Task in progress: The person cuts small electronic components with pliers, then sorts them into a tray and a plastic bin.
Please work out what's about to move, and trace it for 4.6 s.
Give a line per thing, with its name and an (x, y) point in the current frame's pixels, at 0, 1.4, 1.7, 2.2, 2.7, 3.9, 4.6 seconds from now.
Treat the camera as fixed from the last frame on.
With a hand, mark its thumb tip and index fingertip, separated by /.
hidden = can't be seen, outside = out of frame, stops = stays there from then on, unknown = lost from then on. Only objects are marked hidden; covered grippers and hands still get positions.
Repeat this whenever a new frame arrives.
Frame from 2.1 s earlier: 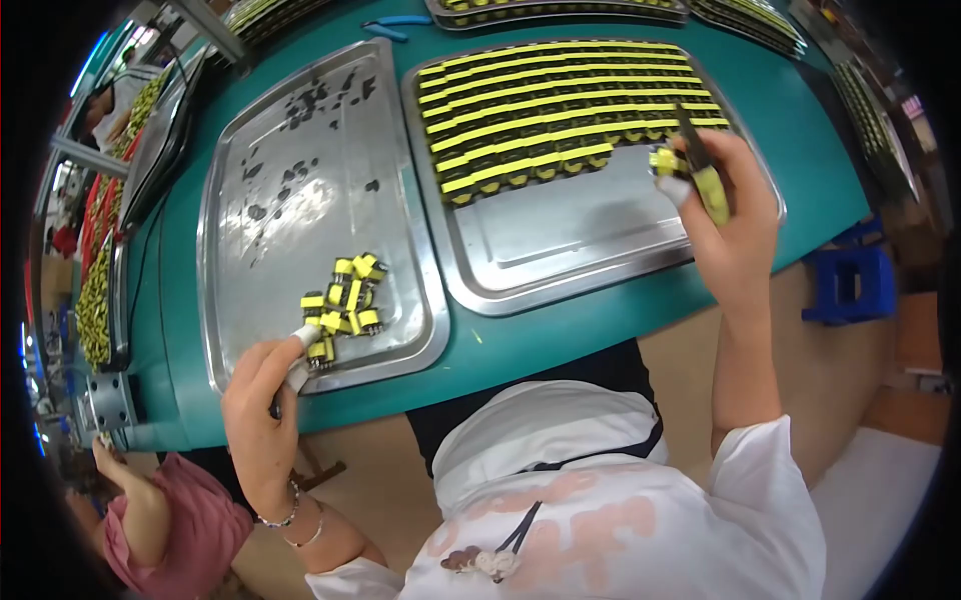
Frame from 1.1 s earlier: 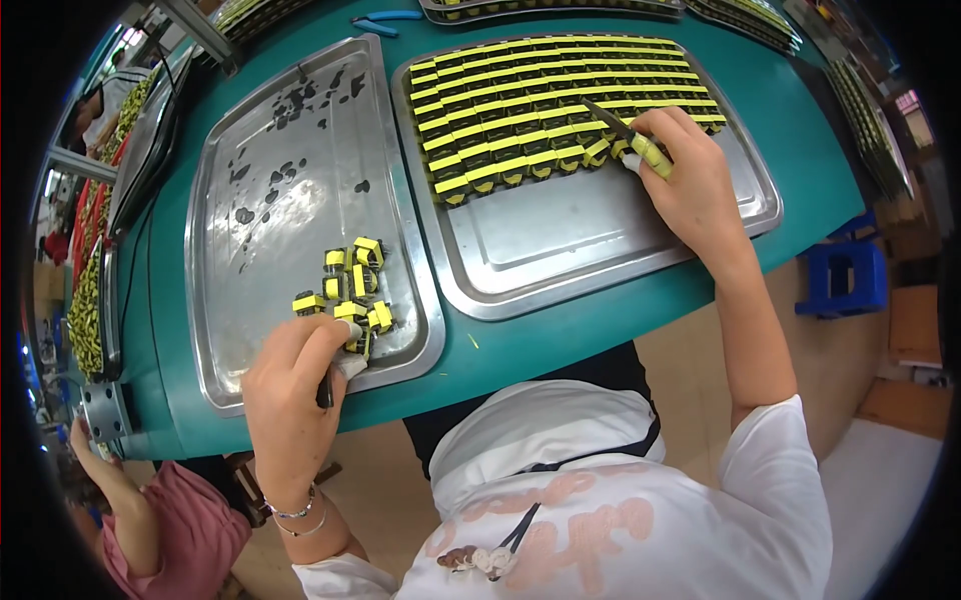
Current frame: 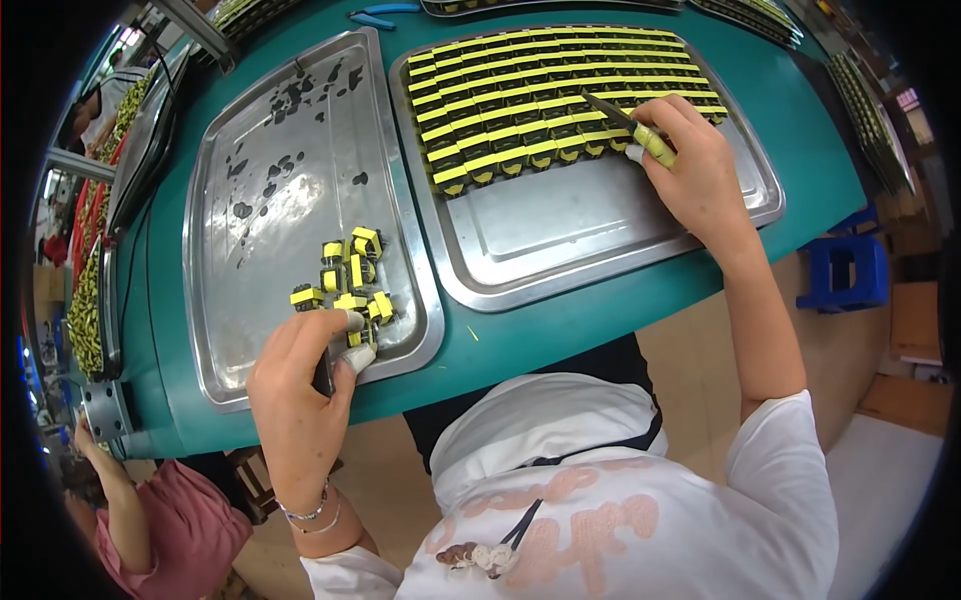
pliers with yellow-wrapped handles: (635, 129) (506, 326) (513, 327) (539, 325) (543, 306) (573, 270) (557, 296)
square dark metal plate: (323, 372) (333, 379) (353, 376) (375, 361) (372, 353) (384, 355) (348, 355)
yellow and black component: (360, 333) (404, 341) (431, 342) (454, 343) (442, 314) (466, 315) (492, 338)
left hand: (340, 367)/(340, 328) (381, 362)/(384, 296) (410, 359)/(418, 300) (439, 357)/(446, 304) (463, 341)/(417, 288) (460, 327)/(405, 250) (233, 363)/(325, 234)
right hand: (649, 148)/(644, 121) (525, 347)/(498, 304) (545, 334)/(505, 297) (573, 325)/(537, 299) (547, 334)/(533, 283) (534, 316)/(520, 262) (506, 368)/(478, 305)

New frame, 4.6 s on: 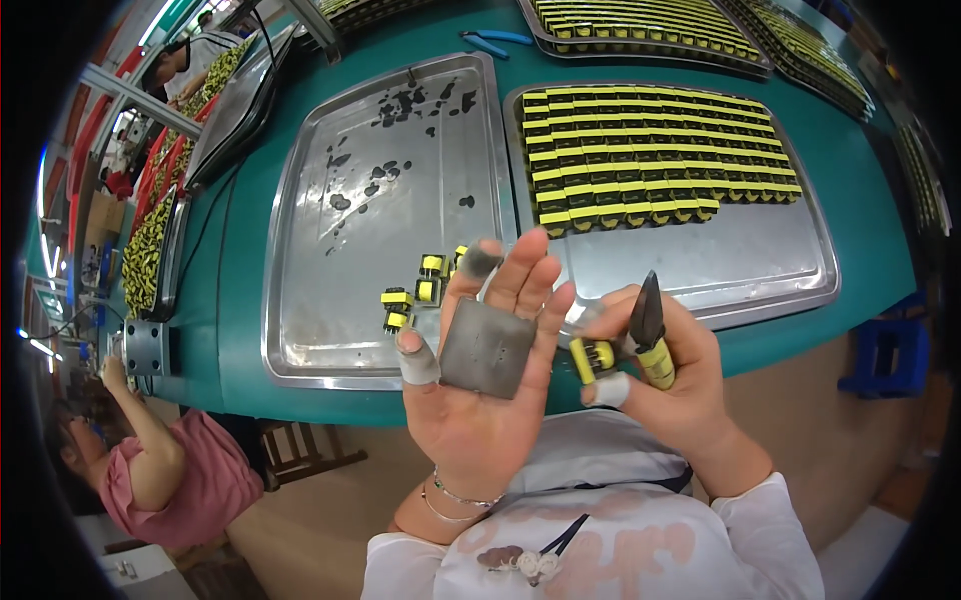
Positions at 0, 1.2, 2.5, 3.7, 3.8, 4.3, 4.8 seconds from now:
pliers with yellow-wrapped handles: (650, 334) (605, 368) (598, 421) (735, 192) (741, 193) (634, 365) (650, 340)
square dark metal plate: (485, 349) (530, 349) (555, 373) (464, 324) (455, 319) (535, 361) (532, 360)
yellow and black component: (592, 358) (555, 358) (575, 398) (726, 198) stops
yellow and black component: (489, 317) (489, 317) (489, 317) (502, 292) (502, 300) (580, 319) (589, 333)
left hand: (373, 336)/(479, 246) (419, 400)/(512, 235) (510, 361)/(581, 275) (498, 313)/(509, 272) (503, 309)/(505, 275) (563, 325)/(574, 284) (574, 340)/(583, 298)
right hand: (597, 384)/(591, 330) (602, 377)/(560, 339) (602, 399)/(574, 376) (743, 211)/(742, 185) (745, 208)/(746, 188) (639, 377)/(632, 341) (655, 359)/(651, 318)

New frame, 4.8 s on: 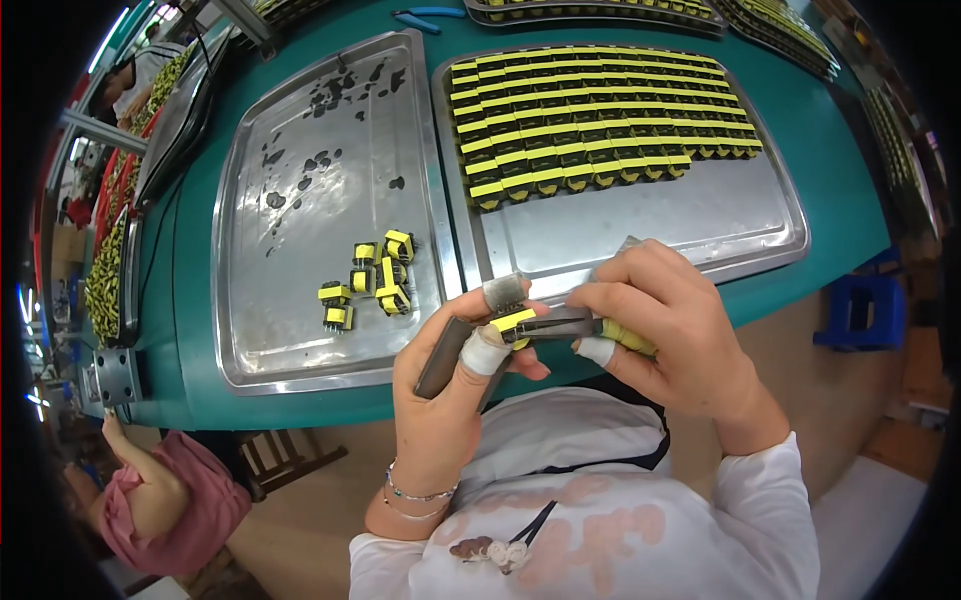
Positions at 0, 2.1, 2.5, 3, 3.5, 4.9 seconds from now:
pliers with yellow-wrapped handles: (592, 324) (619, 318) (595, 335) (602, 329) (541, 396) (545, 386)
square dark metal plate: (451, 361) (459, 368) (474, 386) (426, 362) (447, 374) (475, 360)
yellow and black component: (514, 325) (525, 336) (544, 365) (533, 366) (491, 376) (499, 377)
left hand: (491, 337)/(507, 285) (514, 346)/(488, 294) (511, 362)/(505, 305) (302, 372)/(404, 278) (309, 398)/(426, 243) (433, 382)/(478, 253)
right hand: (601, 344)/(590, 300) (595, 346)/(590, 310) (566, 389)/(526, 338) (538, 394)/(532, 326) (548, 393)/(488, 354) (550, 396)/(503, 359)

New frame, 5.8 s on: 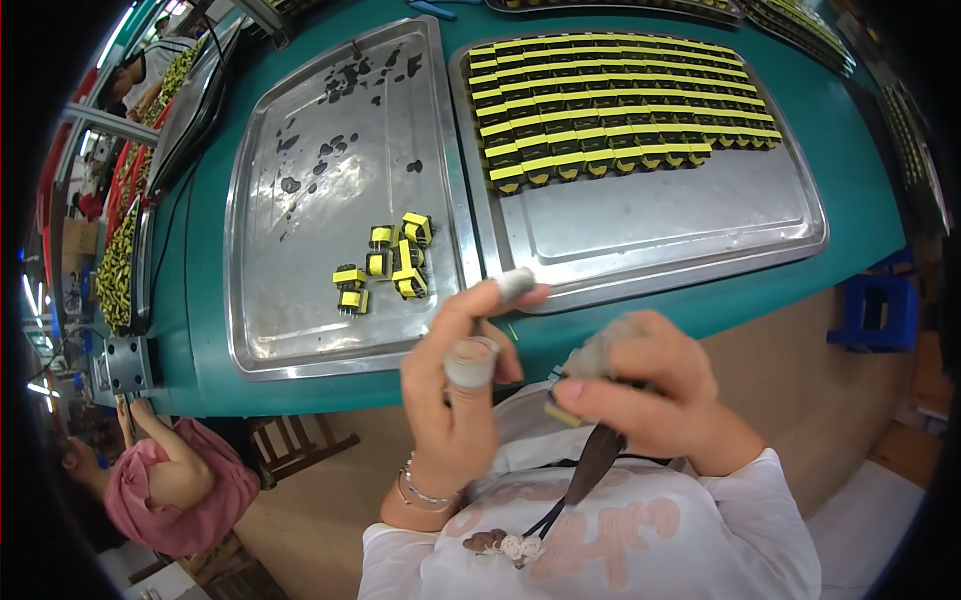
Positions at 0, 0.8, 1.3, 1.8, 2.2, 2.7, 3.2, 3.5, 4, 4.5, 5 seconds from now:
pliers with yellow-wrapped handles: (604, 446) (774, 147) (733, 139) (722, 139) (646, 249) (564, 313) (570, 315) (570, 319) (571, 329) (578, 318) (582, 322)
square dark metal plate: (470, 357) (420, 305) (422, 308) (375, 324) (376, 320) (397, 331) (423, 339) (424, 338) (425, 345) (424, 342) (434, 348)
yellow and black component: (568, 402) (770, 140) (736, 134) (715, 143) stops
yellow and black component: (410, 282) (433, 273) (438, 274) (401, 291) (426, 286) (468, 300) (493, 311) (494, 313) (496, 324) (489, 313) (493, 323)
left hand: (474, 346)/(516, 291) (425, 294)/(437, 242) (425, 300)/(444, 246) (411, 302)/(394, 265) (429, 288)/(399, 248) (441, 309)/(449, 253) (476, 324)/(483, 270) (482, 318)/(489, 273) (485, 328)/(492, 284) (483, 332)/(470, 278) (519, 358)/(472, 296)
right hand: (567, 405)/(560, 397) (780, 168)/(772, 127) (738, 156)/(738, 130) (719, 155)/(724, 129) (636, 263)/(629, 209) (567, 340)/(557, 291) (583, 331)/(568, 286) (591, 329)/(567, 288) (597, 334)/(572, 303) (603, 330)/(578, 294) (588, 337)/(583, 299)

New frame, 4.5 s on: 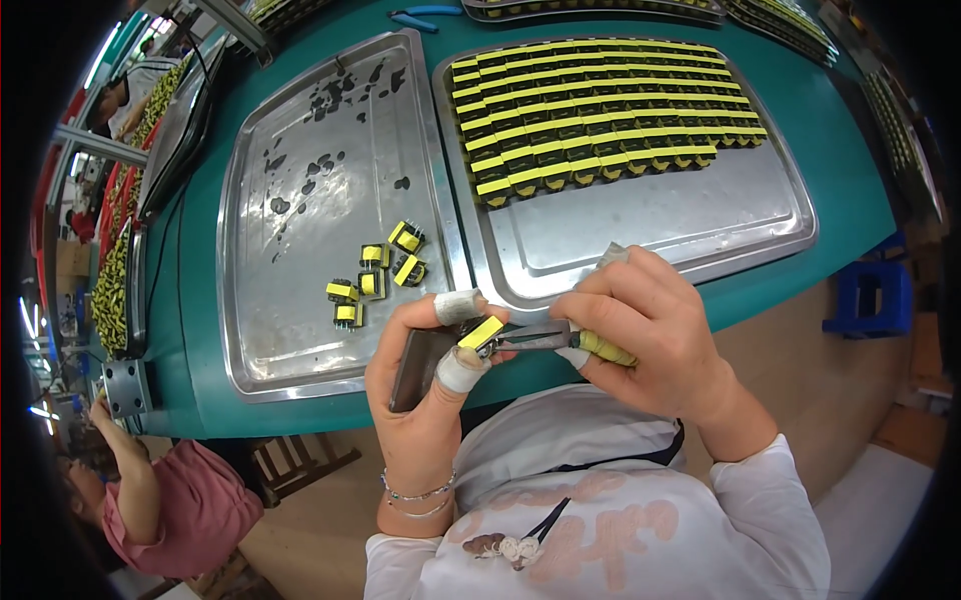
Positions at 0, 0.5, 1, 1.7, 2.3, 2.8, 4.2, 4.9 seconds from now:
pliers with yellow-wrapped handles: (571, 336) (575, 339) (583, 333) (607, 323) (604, 331) (617, 330) (608, 330) (577, 363)
square dark metal plate: (419, 369) (429, 374) (427, 373) (438, 376) (458, 385) (447, 357) (479, 350) (488, 362)
yellow and black component: (482, 336) (487, 346) (483, 343) (505, 349) (548, 357) (555, 351) (548, 350) (527, 358)
left hand: (477, 359)/(461, 302) (513, 382)/(465, 321) (514, 380)/(461, 321) (510, 372)/(472, 306) (461, 367)/(481, 308) (349, 350)/(423, 276) (514, 349)/(492, 256) (381, 372)/(486, 239)
right hand: (596, 345)/(570, 313) (582, 352)/(575, 317) (578, 353)/(579, 316) (578, 355)/(579, 312) (569, 394)/(542, 326) (563, 395)/(566, 320) (545, 391)/(542, 325) (564, 382)/(530, 337)

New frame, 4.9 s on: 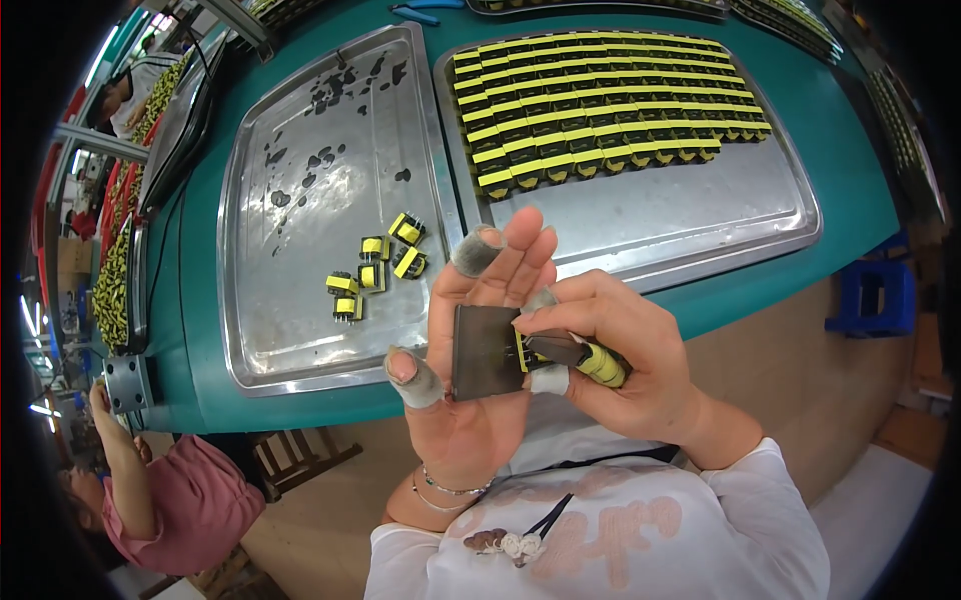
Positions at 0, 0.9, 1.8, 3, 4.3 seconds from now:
pliers with yellow-wrapped handles: (578, 355) (579, 364) (574, 368) (561, 420) (770, 133)
square dark metal plate: (486, 352) (501, 353) (517, 342) (527, 360) (403, 306)
yellow and black component: (527, 349) (532, 350) (533, 350) (558, 366) (774, 151)
yellow and black component: (410, 262) (410, 262) (410, 262) (410, 262) (450, 267)
left hand: (375, 361)/(485, 227) (403, 365)/(490, 217) (460, 371)/(494, 210) (454, 376)/(543, 233) (406, 302)/(427, 254)
right hand: (565, 374)/(530, 328) (586, 376)/(536, 337) (582, 378)/(541, 336) (580, 378)/(544, 370) (778, 155)/(780, 130)

